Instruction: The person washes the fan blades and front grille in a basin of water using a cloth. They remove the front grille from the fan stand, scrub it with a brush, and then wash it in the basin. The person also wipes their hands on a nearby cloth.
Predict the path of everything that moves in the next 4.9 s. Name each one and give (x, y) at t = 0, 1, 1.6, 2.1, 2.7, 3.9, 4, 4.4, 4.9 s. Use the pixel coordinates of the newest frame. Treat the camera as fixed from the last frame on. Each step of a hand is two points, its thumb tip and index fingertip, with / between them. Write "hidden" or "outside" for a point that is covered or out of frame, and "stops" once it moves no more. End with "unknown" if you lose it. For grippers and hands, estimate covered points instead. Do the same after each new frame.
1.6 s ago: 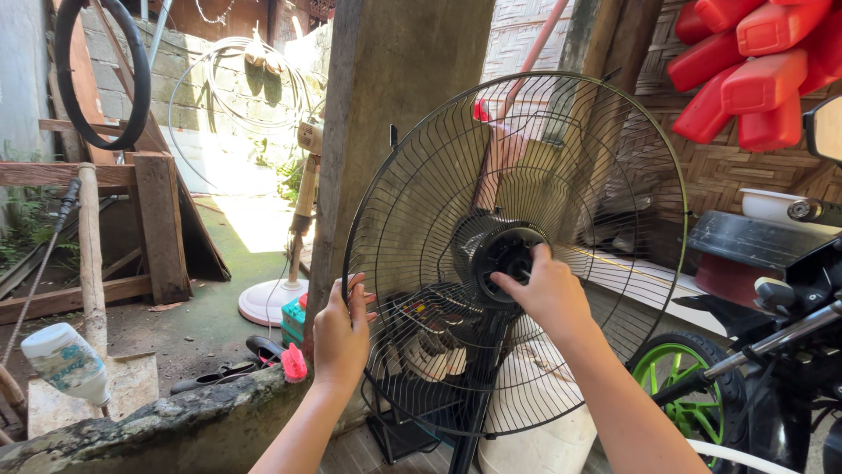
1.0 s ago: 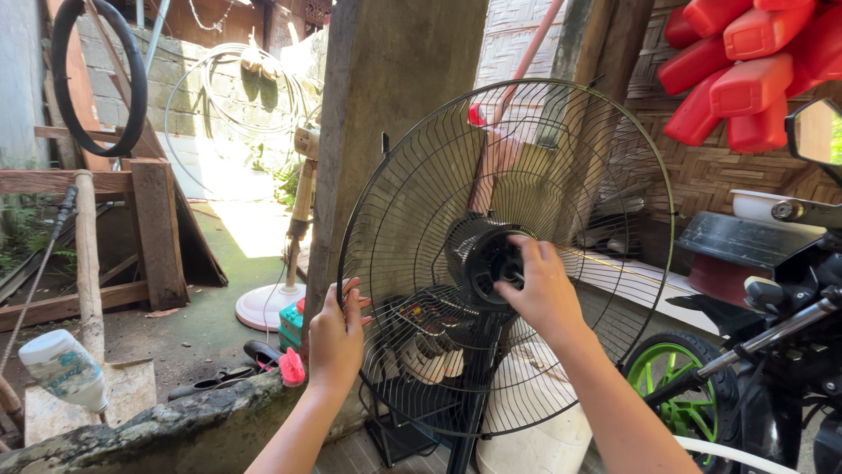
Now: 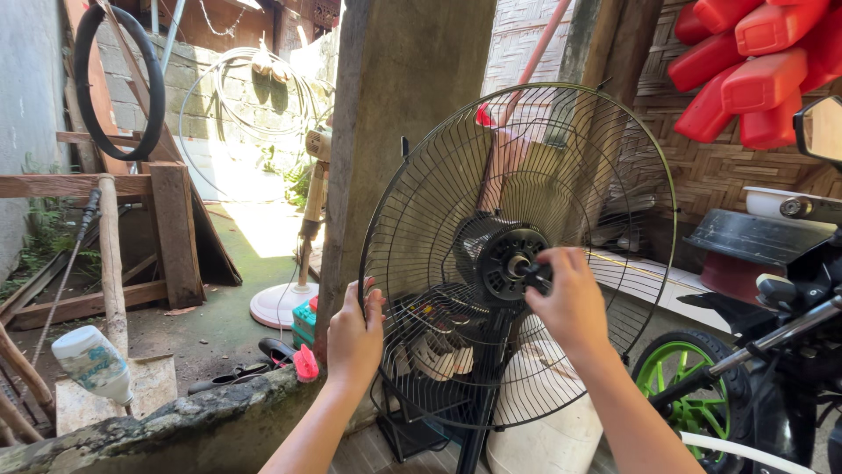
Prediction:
black wire rear fan grille: (516, 259) (476, 300) (476, 300) hidden hidden hidden hidden hidden hidden
black plastic locking nut: (539, 278) outside outside outside outside outside outside outside outside
left hand: (375, 292)/(371, 285) outside outside outside outside outside outside outside outside
right hand: (528, 292)/(541, 262) outside outside outside outside outside outside outside outside

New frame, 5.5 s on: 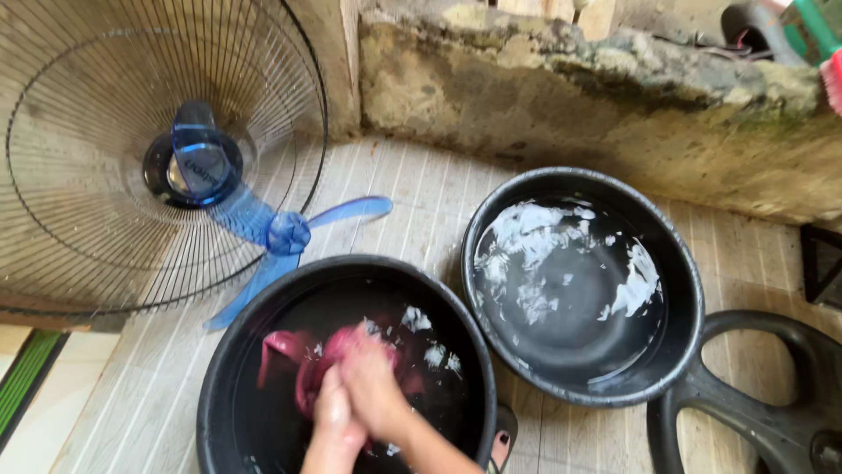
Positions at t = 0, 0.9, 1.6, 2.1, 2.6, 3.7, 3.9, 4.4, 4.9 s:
black plastic locking nut: (354, 363) (348, 348) (425, 302) (501, 330) (514, 324) (629, 353) (627, 333) (624, 415) (726, 379)
pink wash cloth: (335, 362) (314, 367) (360, 355) stops
left hand: (336, 358)/(361, 345) (361, 330)/(349, 338) (444, 311)/(418, 288) (523, 301)/(520, 303) (534, 297)/(536, 305) (598, 323)/(566, 244) (592, 333)/(590, 266) (600, 381)/(590, 324) (666, 430)/(730, 326)
right hand: (343, 371)/(340, 343) (371, 351)/(354, 350) (529, 310)/(519, 307) (574, 305)/(556, 311) (564, 286)/(544, 289) (603, 347)/(624, 322) (615, 330)/(620, 308) (606, 397)/(612, 389) (716, 378)/(707, 348)

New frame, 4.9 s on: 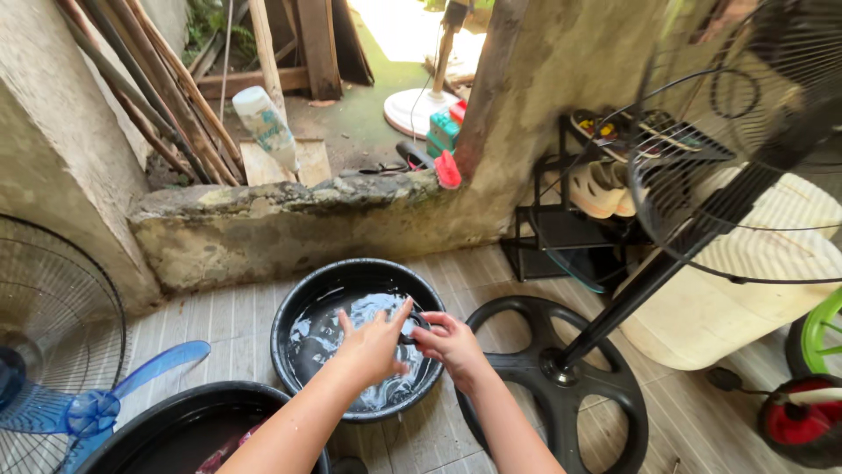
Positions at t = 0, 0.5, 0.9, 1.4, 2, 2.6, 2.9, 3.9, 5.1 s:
black plastic locking nut: (413, 329) (360, 326) (524, 338) (788, 459) outside outside outside outside hidden
left hand: (403, 374)/(406, 301) (377, 350)/(355, 310) (525, 368)/(516, 319) outside/(746, 394) outside/(792, 413) outside/(833, 441) outside outside outside
right hand: (415, 332)/(417, 318) (398, 335)/(412, 304) (538, 337)/(544, 342) (744, 439)/(738, 451) outside outside outside outside outside

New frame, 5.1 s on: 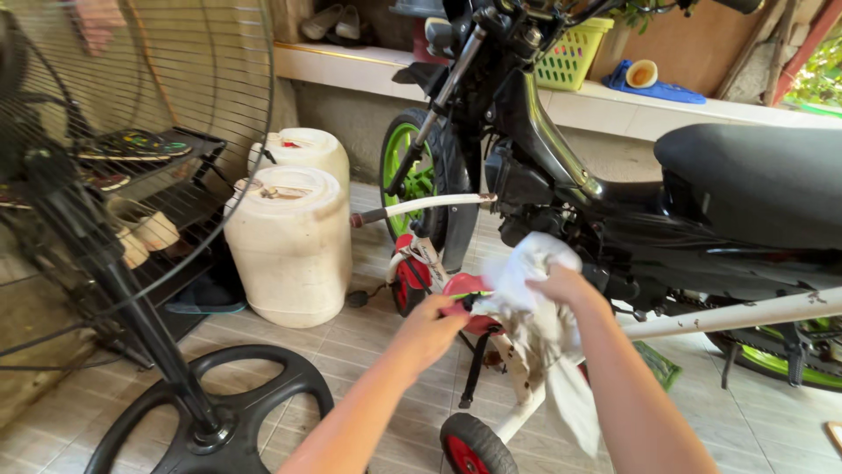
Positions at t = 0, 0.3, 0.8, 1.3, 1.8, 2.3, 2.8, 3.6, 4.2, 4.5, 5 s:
black wire rear fan grille: (112, 132) (112, 132) (112, 132) outside (2, 98) outside outside outside outside stops
white cloth: (542, 316) (535, 357) stops
left hand: (469, 316)/(462, 304) (353, 323)/(347, 300) (79, 325)/(40, 276) outside outside outside outside outside outside outside/(137, 453) (266, 363)/(338, 330)
right hand: (534, 253)/(553, 236) (488, 272)/(499, 257) (247, 210)/(260, 187) outside (46, 52)/(70, 37) (81, 66)/(102, 62) outside outside (340, 215)/(293, 225) (432, 235)/(397, 231) (435, 332)/(374, 306)

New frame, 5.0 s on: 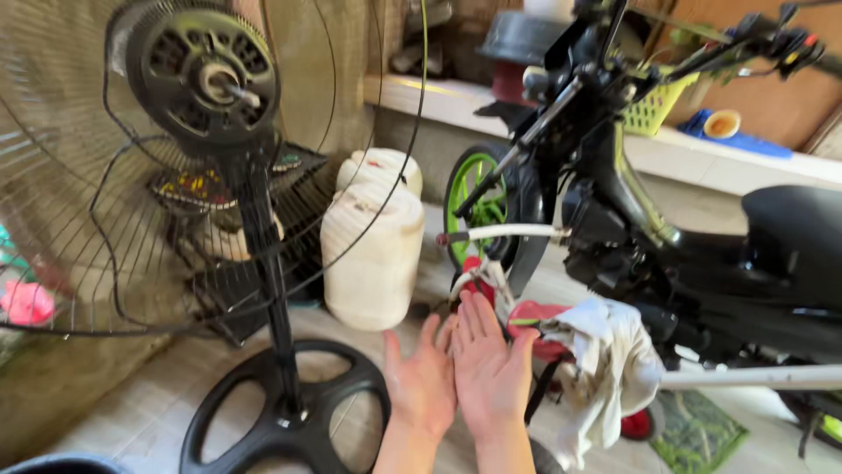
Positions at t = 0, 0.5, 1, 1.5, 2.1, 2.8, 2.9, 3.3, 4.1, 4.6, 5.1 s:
black wire rear fan grille: (210, 105) (210, 105) (210, 105) (210, 105) (189, 72) (198, 68) (200, 67) (207, 85) outside outside hidden
left hand: (384, 325)/(443, 307) (351, 342)/(414, 300) (377, 331)/(402, 297) (299, 334)/(295, 329) (189, 302)/(166, 282) (183, 286)/(193, 262) (208, 301)/(189, 258) (188, 314)/(169, 275) outside unknown
right hand: (539, 320)/(477, 290) (536, 346)/(483, 294) (550, 335)/(489, 288) (465, 302)/(418, 283) (275, 154)/(283, 149) (212, 80)/(229, 56) (215, 80)/(225, 53) (234, 128)/(280, 78) (35, 339)/(98, 285) outside outside

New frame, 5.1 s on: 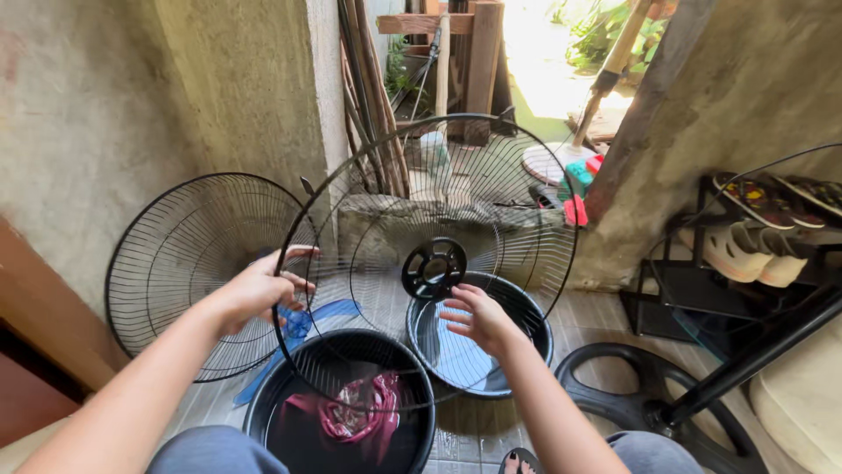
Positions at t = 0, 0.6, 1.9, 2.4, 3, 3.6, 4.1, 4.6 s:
black wire rear fan grille: (433, 266) (496, 322) (619, 400) outside outside outside outside outside
left hand: (291, 299)/(317, 253) (395, 336)/(404, 305) (518, 341)/(530, 323) (682, 391)/(699, 371) (821, 467)/(841, 455) outside outside outside
right hand: (458, 288)/(457, 285) (614, 329)/(605, 328) outside outside outside outside outside outside

